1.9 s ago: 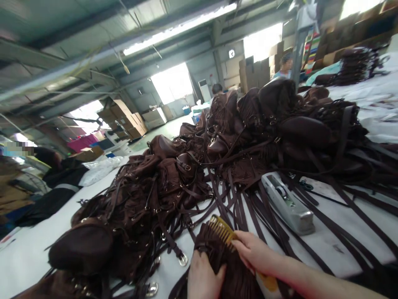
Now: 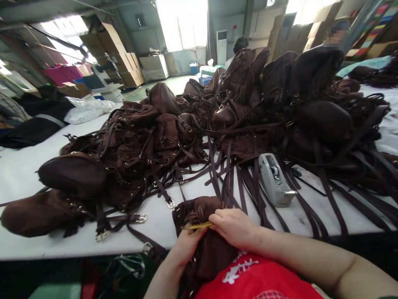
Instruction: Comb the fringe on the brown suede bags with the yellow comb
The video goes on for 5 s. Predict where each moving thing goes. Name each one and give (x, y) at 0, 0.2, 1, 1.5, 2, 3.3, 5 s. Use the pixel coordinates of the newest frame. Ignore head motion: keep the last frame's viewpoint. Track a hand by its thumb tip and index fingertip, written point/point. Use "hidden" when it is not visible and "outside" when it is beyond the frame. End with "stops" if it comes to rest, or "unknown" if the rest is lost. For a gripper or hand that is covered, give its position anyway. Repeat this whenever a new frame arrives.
yellow wide-tooth comb: (205, 225) (200, 224) (215, 223) (218, 220) (210, 180) (216, 210) hidden
brown suede fringed bag: (204, 239) (202, 239) (202, 241) (200, 240) (197, 236) (197, 233) hidden
left hand: (208, 224)/(212, 221) (205, 224)/(208, 223) (204, 228)/(205, 223) (203, 227)/(206, 222) (212, 220)/(214, 221) (223, 257)/(226, 257) unknown
right hand: (214, 222)/(214, 222) (212, 223)/(212, 221) (228, 241)/(212, 222) (231, 220)/(226, 222) (214, 197)/(210, 190) (231, 216)/(219, 209) unknown

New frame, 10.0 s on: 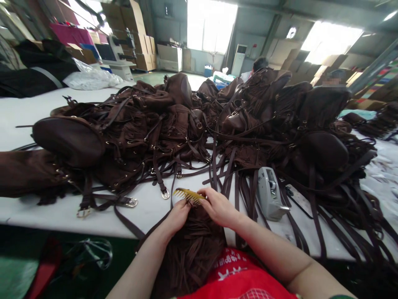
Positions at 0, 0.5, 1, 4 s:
yellow wide-tooth comb: (195, 197) (189, 200) (209, 174) (216, 207)
brown suede fringed bag: (192, 247) (189, 248) (185, 235) (171, 194)
left hand: (195, 201)/(199, 201) (189, 201)/(192, 209) (182, 193)/(182, 202) (170, 216)/(167, 218)
right hand: (200, 200)/(198, 195) (199, 202)/(195, 198) (214, 181)/(213, 179) (198, 192)/(191, 197)

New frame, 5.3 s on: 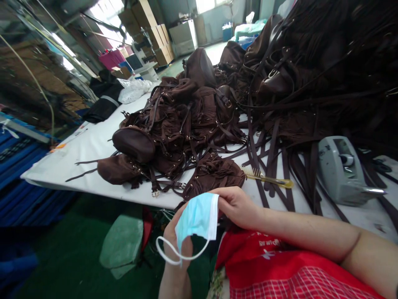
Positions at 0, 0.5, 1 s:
light blue face mask: (198, 218) (210, 218) (220, 225)
left hand: (190, 218)/(188, 201) (173, 236)/(181, 234) (198, 244)/(186, 205)
right hand: (215, 198)/(204, 201) (225, 196)/(221, 203) (223, 222)/(209, 203)

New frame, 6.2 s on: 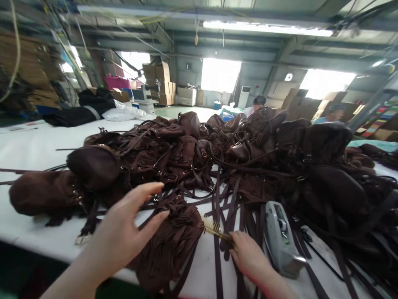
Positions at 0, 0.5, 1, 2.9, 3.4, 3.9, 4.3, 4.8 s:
yellow wide-tooth comb: (223, 235) (230, 238) hidden hidden hidden (220, 221) (222, 220) (205, 255)
brown suede fringed bag: (171, 243) (171, 233) (184, 247) hidden hidden (199, 287) outside outside
right hand: (234, 250)/(228, 240) (241, 245)/(236, 249) unknown

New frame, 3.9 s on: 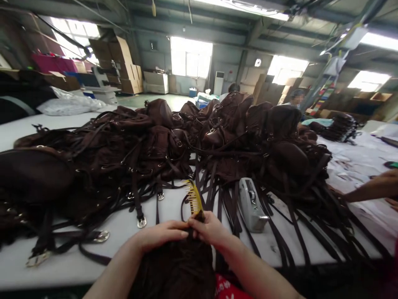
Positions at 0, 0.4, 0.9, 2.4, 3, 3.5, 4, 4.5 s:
yellow wide-tooth comb: (196, 203) (198, 203) (185, 237) (200, 219) (204, 212) (196, 242) (198, 228) (210, 204)
brown suede fringed bag: (180, 264) (181, 276) (176, 281) (176, 282) (183, 286) (184, 276) (181, 282) (170, 263)
right hand: (188, 221)/(187, 229) (192, 219)/(191, 218) (191, 240)/(195, 236) (194, 248)/(192, 247) (198, 236)/(201, 233) (205, 250)/(208, 245) (203, 233)/(206, 231) (216, 212)/(212, 222)

